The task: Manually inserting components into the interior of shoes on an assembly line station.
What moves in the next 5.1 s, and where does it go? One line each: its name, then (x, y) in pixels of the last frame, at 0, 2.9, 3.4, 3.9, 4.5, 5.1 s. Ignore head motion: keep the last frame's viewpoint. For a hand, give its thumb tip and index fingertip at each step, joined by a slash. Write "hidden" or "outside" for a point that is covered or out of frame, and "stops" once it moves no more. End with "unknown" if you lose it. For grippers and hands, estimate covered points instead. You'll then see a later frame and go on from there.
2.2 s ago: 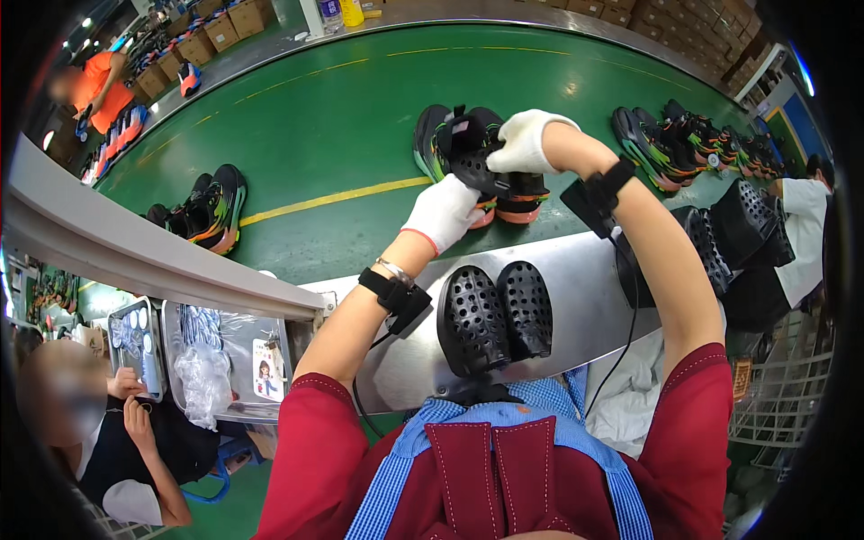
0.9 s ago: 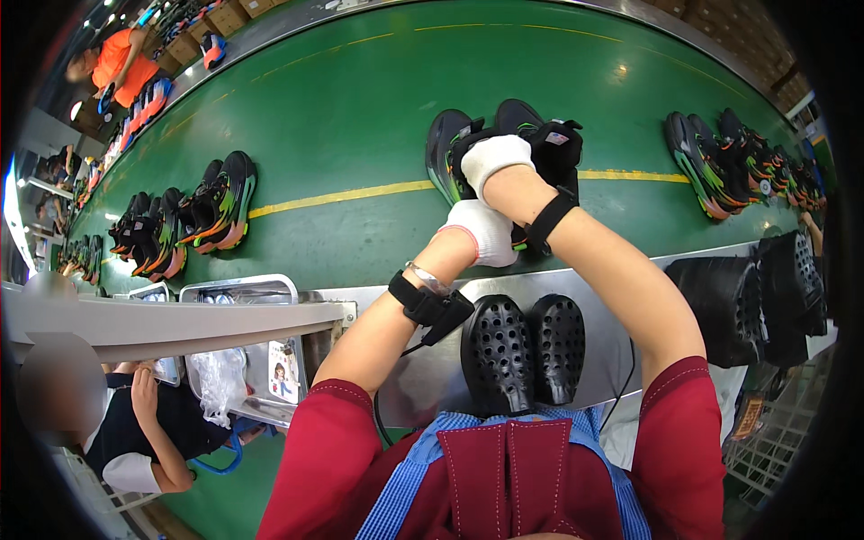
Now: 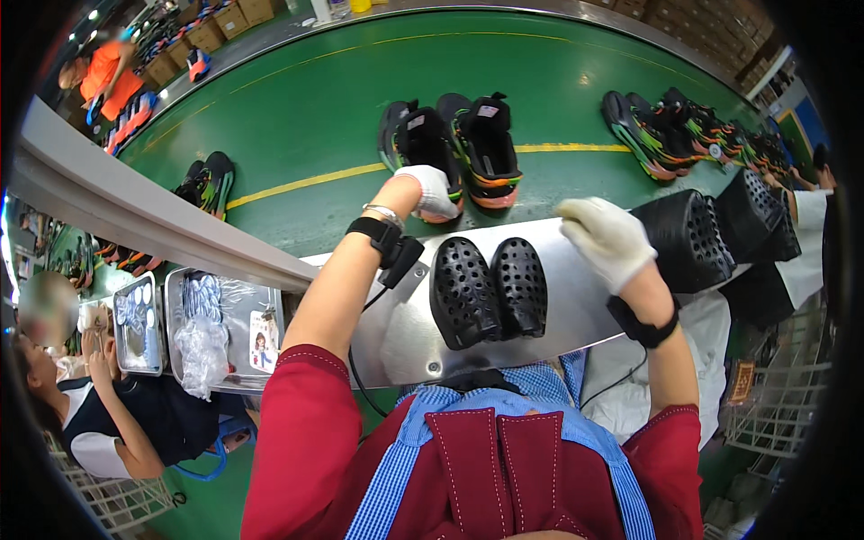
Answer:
black sneaker with green and orange trim: (417, 151) (366, 166) (360, 163) (400, 160) (387, 166) (404, 167)
left hand: (458, 217)/(435, 205) (393, 204)/(391, 204) (380, 196)/(377, 195) (426, 201)/(423, 196) (418, 211)/(414, 209) (426, 203)/(422, 202)
right hand: (569, 225)/(566, 216) (765, 271)/(776, 239) (600, 285)/(600, 264) (591, 295)/(591, 275) (572, 283)/(572, 260) (567, 283)/(567, 259)

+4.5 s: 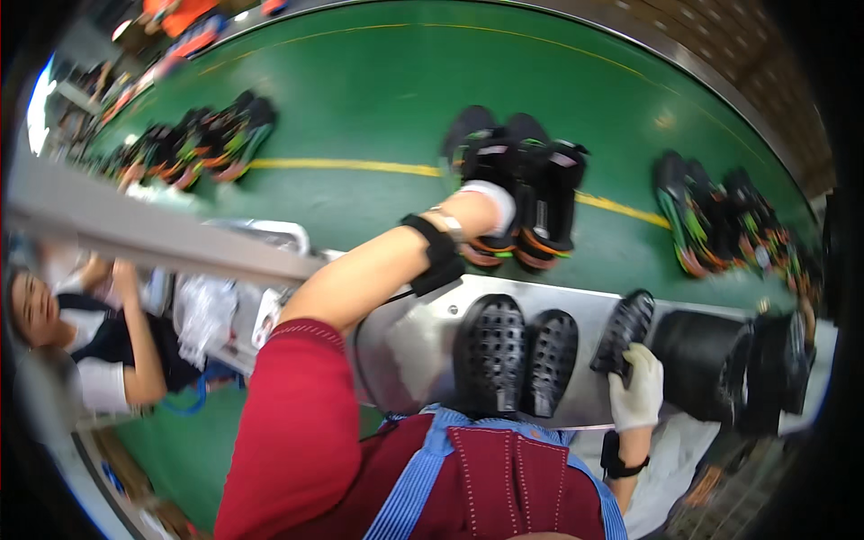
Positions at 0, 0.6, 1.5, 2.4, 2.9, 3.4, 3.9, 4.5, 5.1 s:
black sneaker with green and orange trim: (481, 167) (499, 175) (463, 176) stops
black sneaker with green and orange trim: (547, 193) (547, 193) (547, 193) (547, 193) (535, 181) (524, 169) (514, 162) (511, 156) (522, 163)
black perforated shoe insert: (624, 332) (624, 332) (571, 299) (539, 253) (563, 210) hidden hidden hidden hidden
left hand: (499, 235)/(495, 229) (510, 228)/(504, 223) (549, 220)/(584, 219) (534, 240)/(545, 227) (556, 257)/(539, 242) (531, 270)/(525, 257) (538, 267)/(511, 256) (533, 261)/(524, 253) (532, 257)/(516, 252)
right hand: (619, 377)/(631, 357) (615, 376)/(628, 356) (598, 383)/(605, 361) (563, 306)/(589, 297) (584, 214)/(608, 228) (537, 206)/(548, 203) (517, 191)/(519, 185) (522, 173)/(518, 170) (518, 173)/(518, 170)

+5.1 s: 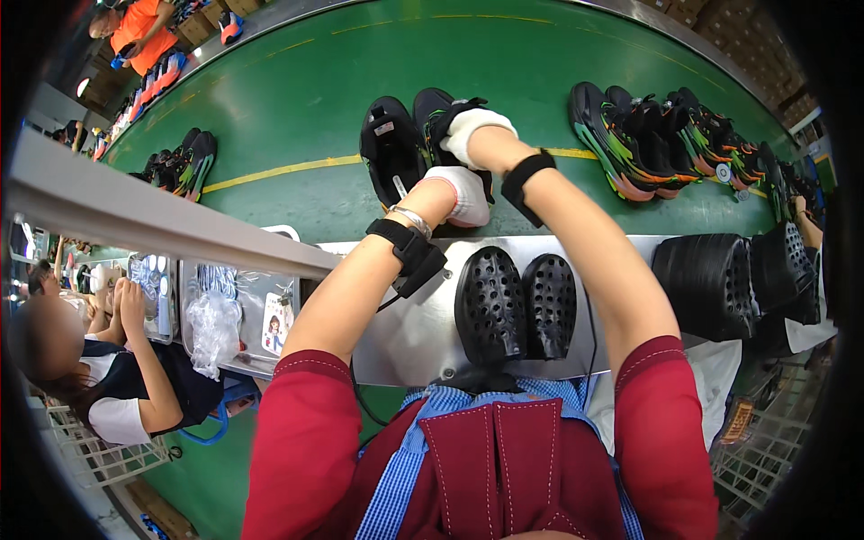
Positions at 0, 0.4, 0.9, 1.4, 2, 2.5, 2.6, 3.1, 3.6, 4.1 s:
black sneaker with green and orange trim: (391, 148) (375, 159) (417, 156) (457, 151) (447, 158) (434, 154) (445, 148) (472, 156) (461, 153) (358, 133)
black sneaker with green and orange trim: (445, 131) (441, 150) (479, 152) (530, 151) (511, 148) (507, 149) (526, 146) (519, 163) (507, 151) (411, 113)
left hand: (480, 213)/(467, 213) (441, 171)/(430, 166) (444, 183)/(436, 178) (467, 195)/(458, 191) (445, 204)/(439, 197) (443, 186)/(435, 184) (441, 181)/(433, 177) (479, 180)/(461, 159) (501, 209)/(484, 177) (407, 157)/(395, 133)
right hand: (447, 141)/(448, 139) (507, 190)/(511, 186) (503, 207)/(503, 193) (528, 195)/(521, 188) (492, 202)/(487, 193) (499, 193)/(493, 182) (514, 192)/(510, 183) (616, 314)/(613, 311) (622, 319)/(621, 315) (622, 320)/(621, 314)

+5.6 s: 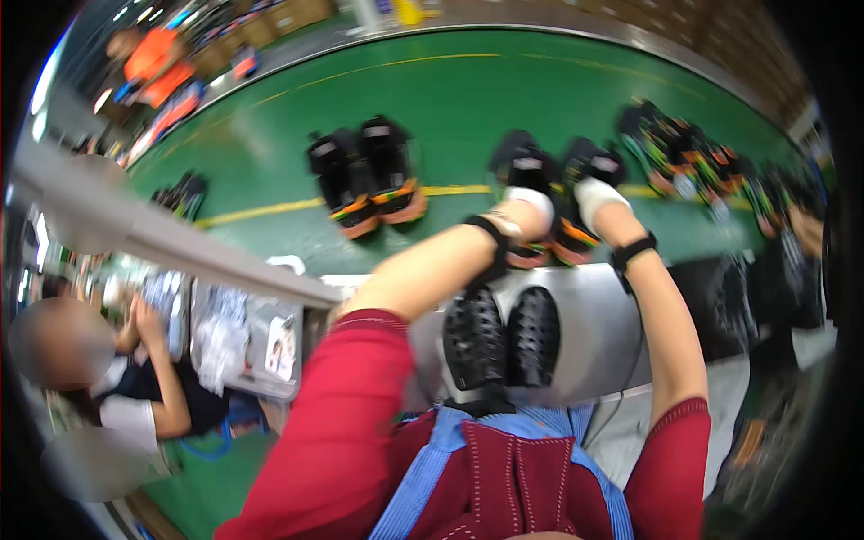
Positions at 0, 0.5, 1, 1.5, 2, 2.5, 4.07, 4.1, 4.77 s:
black sneaker with green and orange trim: (524, 186) (519, 189) (530, 192) (514, 188) (499, 190) (482, 185) (434, 193) stops
black sneaker with green and orange trim: (585, 193) (585, 192) (593, 199) (573, 189) (561, 194) (561, 189) (474, 201) stops
black perforated shoe insert: hidden hidden hidden hidden hidden hidden (551, 269) (533, 270) (491, 215)
left hand: (543, 224)/(540, 220) (544, 239)/(549, 230) (540, 218)/(541, 213) (528, 236)/(528, 225) (511, 227)/(509, 224) (488, 217)/(484, 210) (520, 259)/(549, 222) (504, 255)/(541, 225) (485, 197)/(469, 178)
right hand: (583, 207)/(580, 204) (571, 215)/(570, 211) (561, 219)/(560, 214) (552, 217)/(552, 208) (543, 219)/(543, 217) (547, 219)/(551, 215) (610, 344)/(607, 303) (593, 343)/(588, 303) (543, 266)/(535, 227)

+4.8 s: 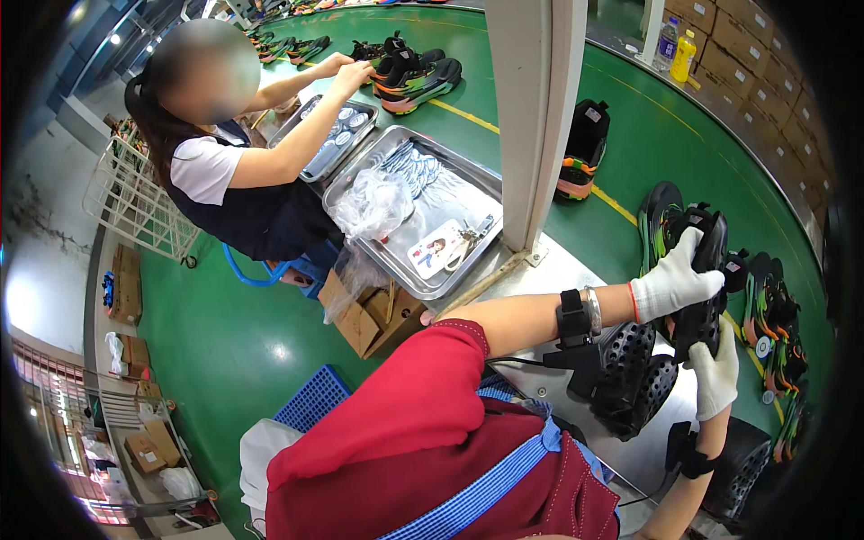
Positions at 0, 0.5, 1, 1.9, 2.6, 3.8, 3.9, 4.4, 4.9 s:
black sneaker with green and orange trim: (664, 227) (664, 227) (645, 205) (633, 196) (639, 212) (655, 216) (648, 213) (647, 202) (647, 202)
black perforated shoe insert: (701, 286) (717, 296) (667, 243) hidden hidden hidden hidden hidden hidden
left hand: (716, 272)/(708, 248) (688, 294)/(687, 278) (640, 275)/(643, 257) (633, 285)/(638, 270) (626, 276)/(612, 255) (633, 273)/(625, 251) (631, 271)/(622, 249) (671, 304)/(662, 281) (665, 311)/(654, 303)
right hand: (701, 351)/(712, 318) (712, 331)/(725, 325) (691, 259)/(693, 265) (632, 206)/(629, 204) (696, 294)/(697, 297) (721, 521)/(739, 504) (726, 516)/(740, 501) unknown

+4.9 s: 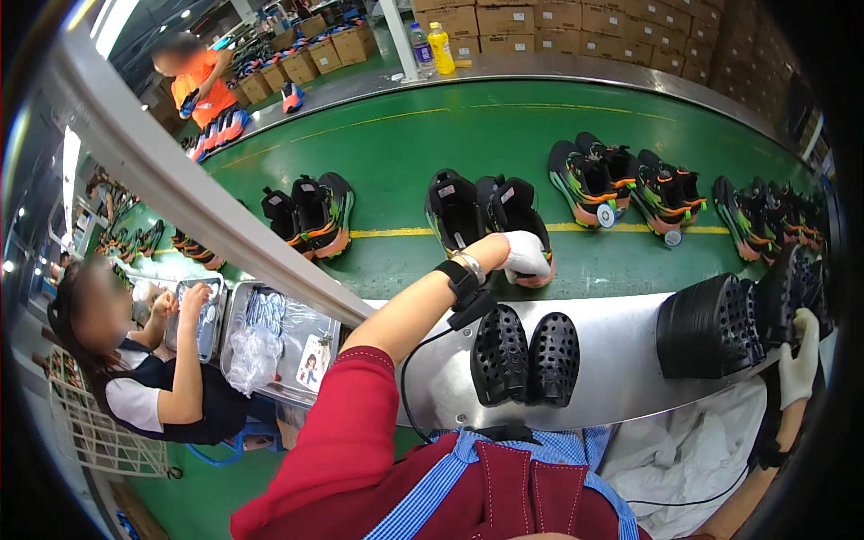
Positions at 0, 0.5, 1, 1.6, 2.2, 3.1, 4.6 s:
black sneaker with green and orange trim: (454, 212) (454, 212) (454, 212) (454, 212) (454, 212) (454, 212) (420, 211)
black sneaker with green and orange trim: (516, 223) (517, 224) (503, 212) (503, 212) (493, 214) (484, 208) (487, 224)
black perforated shoe insert: (779, 297) (657, 279) (548, 264) (510, 251) (531, 236) hidden hidden
left hand: (541, 280)/(529, 279) (537, 279)/(520, 278) (536, 265)/(568, 248) (506, 260)/(520, 238) (529, 274)/(523, 260) (533, 284)/(511, 279) (448, 241)/(438, 240)
right hand: (793, 350)/(803, 315) (687, 339)/(690, 310) (590, 327)/(582, 300) (535, 292)/(559, 278) (544, 227)/(573, 227) (500, 230)/(494, 224) (522, 274)/(525, 260)

